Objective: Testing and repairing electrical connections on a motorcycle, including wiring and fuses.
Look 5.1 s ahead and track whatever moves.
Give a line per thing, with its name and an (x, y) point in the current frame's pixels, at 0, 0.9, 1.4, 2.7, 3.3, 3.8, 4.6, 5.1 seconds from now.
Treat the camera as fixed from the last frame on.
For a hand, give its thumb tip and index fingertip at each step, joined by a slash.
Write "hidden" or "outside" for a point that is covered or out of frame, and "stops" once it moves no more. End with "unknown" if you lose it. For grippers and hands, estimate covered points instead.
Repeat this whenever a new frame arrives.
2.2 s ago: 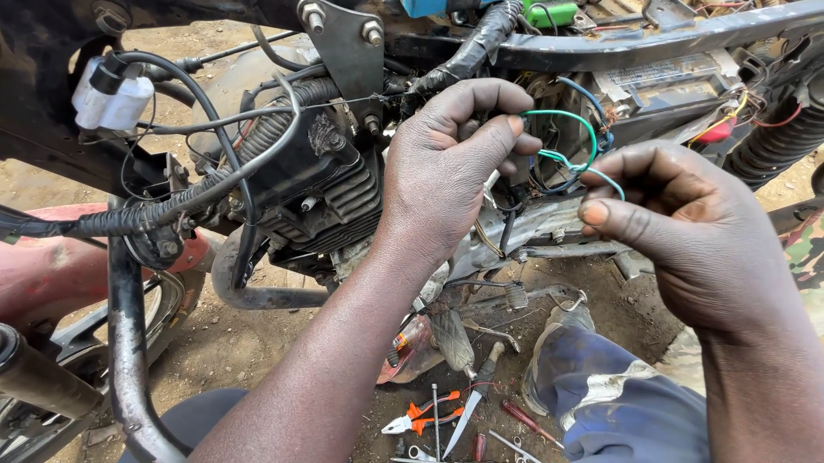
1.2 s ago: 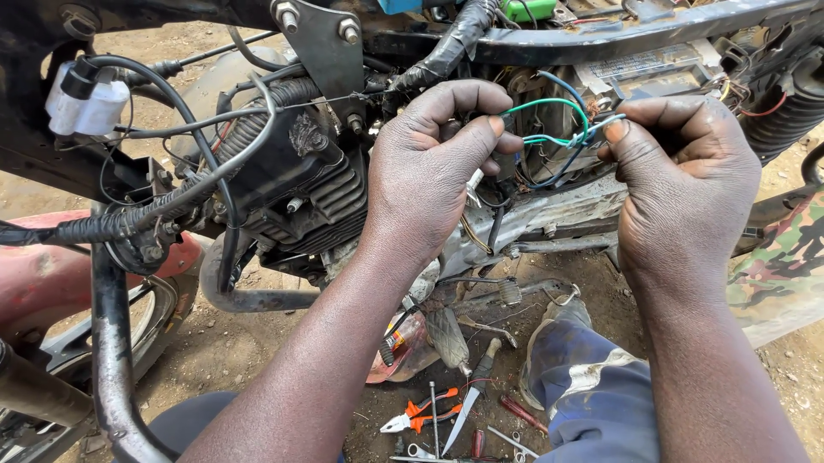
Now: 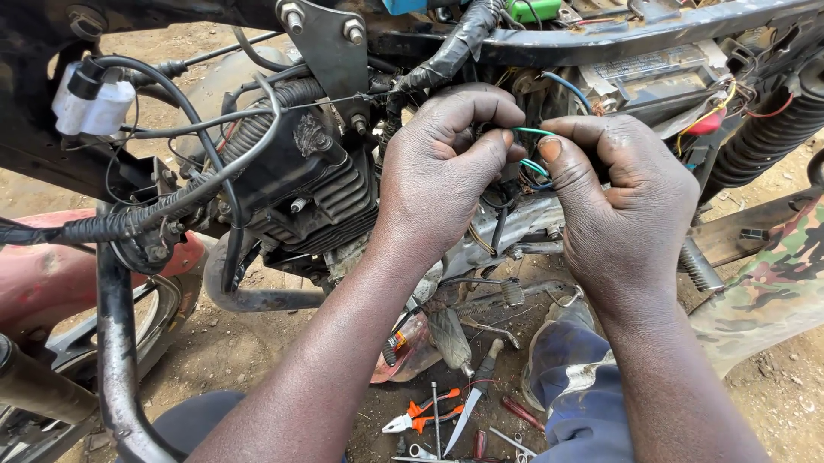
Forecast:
green test wire with bulb: (534, 152) (524, 131) (517, 137) (557, 162) (572, 134) (568, 133) (565, 134) (564, 166)
left hand: (499, 143)/(512, 122) (507, 158)/(503, 98) (506, 162)/(512, 97) (510, 135)/(510, 117) (505, 142)/(506, 119) (503, 141)/(504, 121) (506, 142)/(509, 125) (505, 144)/(507, 105)
right hand: (551, 146)/(549, 134) (555, 143)/(556, 150) (544, 149)/(549, 154) (568, 251)/(561, 218) (615, 135)/(630, 121) (609, 135)/(626, 124) (608, 140)/(622, 127) (628, 175)/(630, 91)

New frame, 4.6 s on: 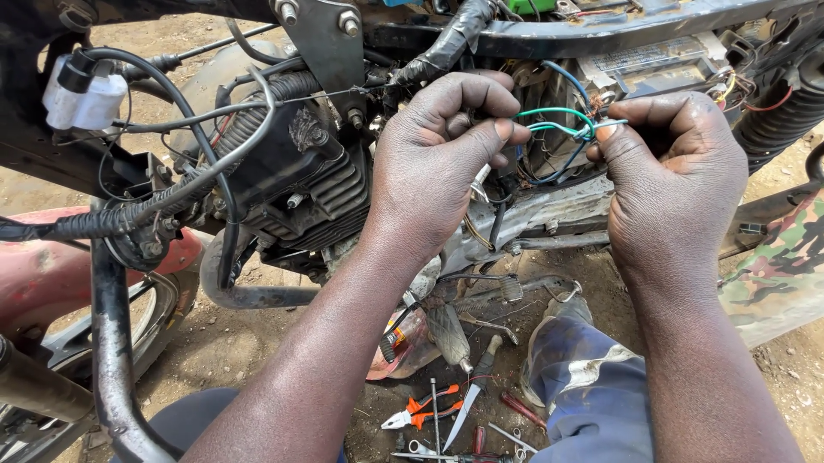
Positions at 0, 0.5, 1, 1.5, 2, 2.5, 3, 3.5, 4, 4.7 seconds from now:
green test wire with bulb: (564, 126) (563, 158) (543, 164) (554, 183) (535, 142) (516, 144) (510, 138) (550, 163) (497, 130) (510, 134)
left hand: (504, 134)/(507, 116) (503, 136)/(505, 96) (504, 146)/(503, 84) (503, 144)/(501, 86) (505, 150)/(507, 88) (498, 160)/(505, 89) (503, 160)/(506, 94) (507, 160)/(512, 100) (504, 147)/(511, 102) (503, 148)/(511, 102)
right hand: (607, 132)/(621, 119) (627, 167)/(630, 80) (559, 137)/(569, 118) (600, 169)/(617, 154) (557, 170)/(557, 151) (542, 164)/(537, 151) (531, 156)/(531, 142) (531, 148)/(531, 134) (534, 158)/(514, 131) (519, 147)/(525, 115)

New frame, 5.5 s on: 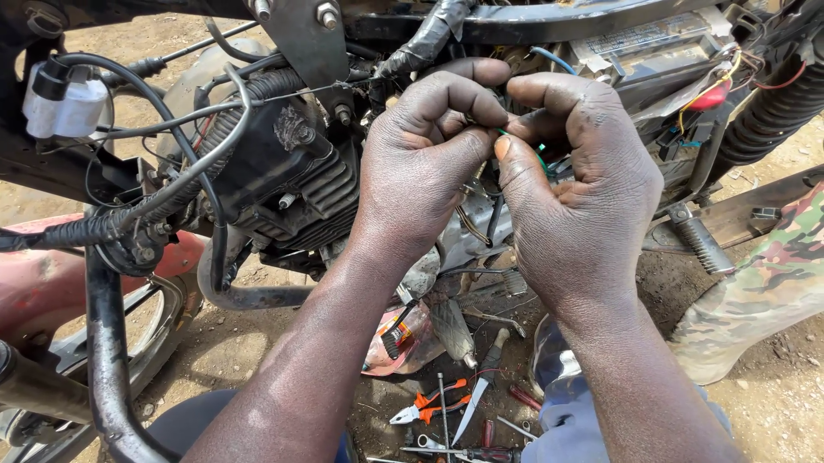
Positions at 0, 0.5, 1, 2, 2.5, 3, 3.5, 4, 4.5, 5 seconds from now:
green test wire with bulb: (541, 159) (541, 151) (558, 119) (550, 116) stops
left hand: (487, 145)/(494, 129) (483, 130)/(473, 108) (484, 133)/(476, 113) stops
right hand: (512, 150)/(521, 92) (603, 172)/(577, 159) (611, 120)/(635, 109) (609, 114)/(630, 101) (607, 119)/(618, 106) (601, 123)/(610, 100) (601, 120)/(603, 102) (597, 122)/(597, 99) (606, 116)/(613, 90) (602, 108)/(613, 96)

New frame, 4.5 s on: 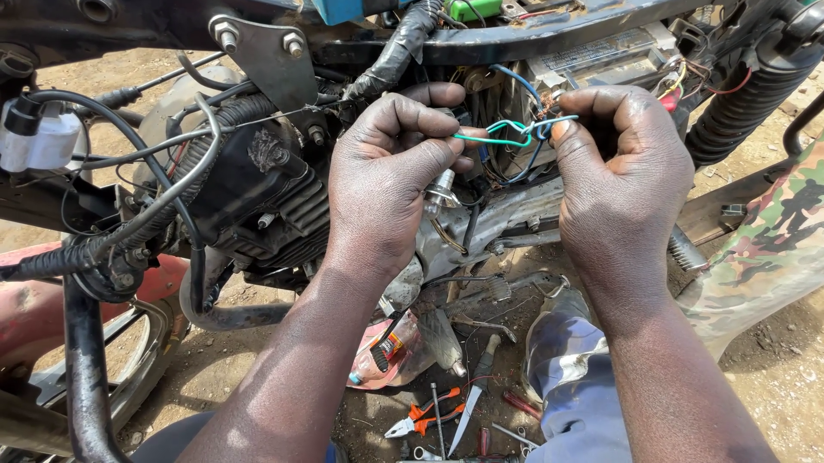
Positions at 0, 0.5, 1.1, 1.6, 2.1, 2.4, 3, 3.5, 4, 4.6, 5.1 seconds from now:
green test wire with bulb: (512, 132) (513, 129) (516, 125) (515, 126) (514, 138) (483, 155) (447, 367) hidden hidden (413, 378) (403, 393)
black harness socket connector: hidden hidden hidden hidden hidden hidden hidden hidden (367, 141) (363, 111) (393, 154)
grey plug with yellow wires: (388, 307) (388, 307) (388, 307) (388, 307) (388, 307) (388, 307) (388, 307) (388, 307) (388, 307) (388, 307) (400, 291)
left hand: (453, 151)/(442, 136) (454, 151)/(444, 136) (453, 151)/(445, 137) (453, 152)/(445, 138) (454, 154)/(446, 142) (453, 153)/(448, 136) (406, 179)/(411, 167) (389, 214)/(400, 174) (377, 182)/(412, 122) (390, 153)/(433, 103) (329, 289)/(396, 270)
right hand: (563, 131)/(566, 107) (559, 123)/(568, 112) (570, 107)/(585, 95) (564, 107)/(576, 100) (560, 130)/(562, 112) (481, 186)/(471, 156) (461, 371)/(463, 353) (410, 369)/(412, 375) (405, 390)/(409, 380) (431, 432)/(437, 429) outside

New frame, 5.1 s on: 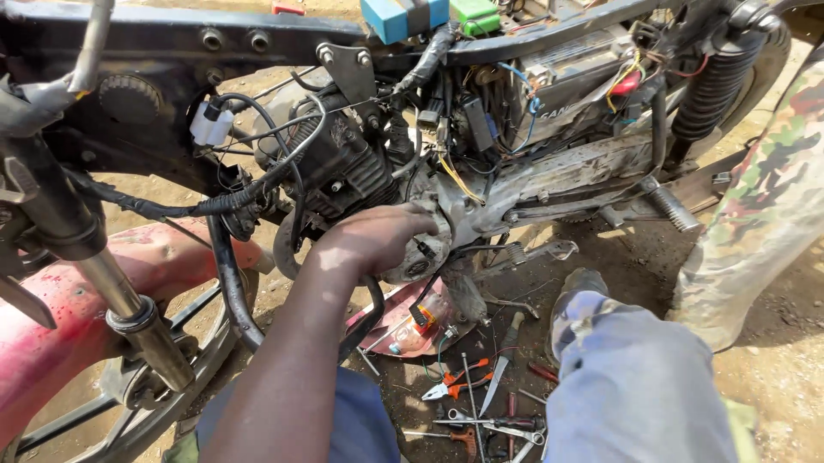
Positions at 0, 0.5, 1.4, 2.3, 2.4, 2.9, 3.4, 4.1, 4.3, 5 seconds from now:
black harness socket connector: (429, 120) (429, 120) (429, 120) (421, 154) (423, 154) (425, 151) (427, 153) (430, 156) stops
grey plug with yellow wires: (434, 242) (445, 230) (419, 182) (378, 158) (384, 160) (401, 167) (412, 171) (422, 169) (419, 168) (427, 170)
left hand: (389, 248)/(432, 239) (447, 253)/(448, 224) (428, 196)/(420, 175) (378, 175)/(401, 163) (379, 176)/(405, 165) (398, 180)/(405, 165) (424, 189)/(419, 179) (434, 186)/(420, 195) (432, 182)/(422, 194) (428, 186)/(433, 192)

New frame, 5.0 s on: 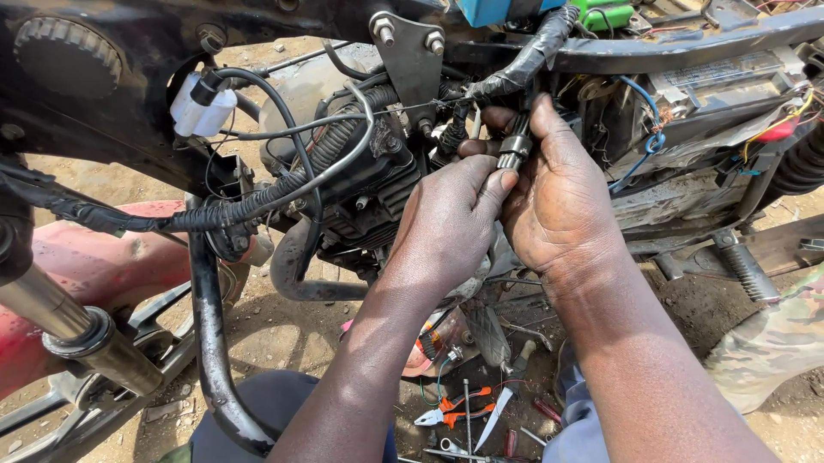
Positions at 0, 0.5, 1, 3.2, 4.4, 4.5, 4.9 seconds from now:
black harness socket connector: (516, 144) (528, 145) (524, 148) (517, 129) (488, 153) stops
grey plug with yellow wires: (510, 161) (524, 161) (523, 162) (503, 151) (481, 170) stops
left hand: (500, 182)/(500, 188) (518, 180)/(507, 195) (522, 178)/(510, 197) (483, 184)/(501, 150) (488, 202)/(484, 159) (485, 205)/(482, 158) (500, 214)/(473, 160)
right hand: (545, 112)/(498, 115) (556, 101)/(522, 131) (549, 110)/(516, 144) unknown

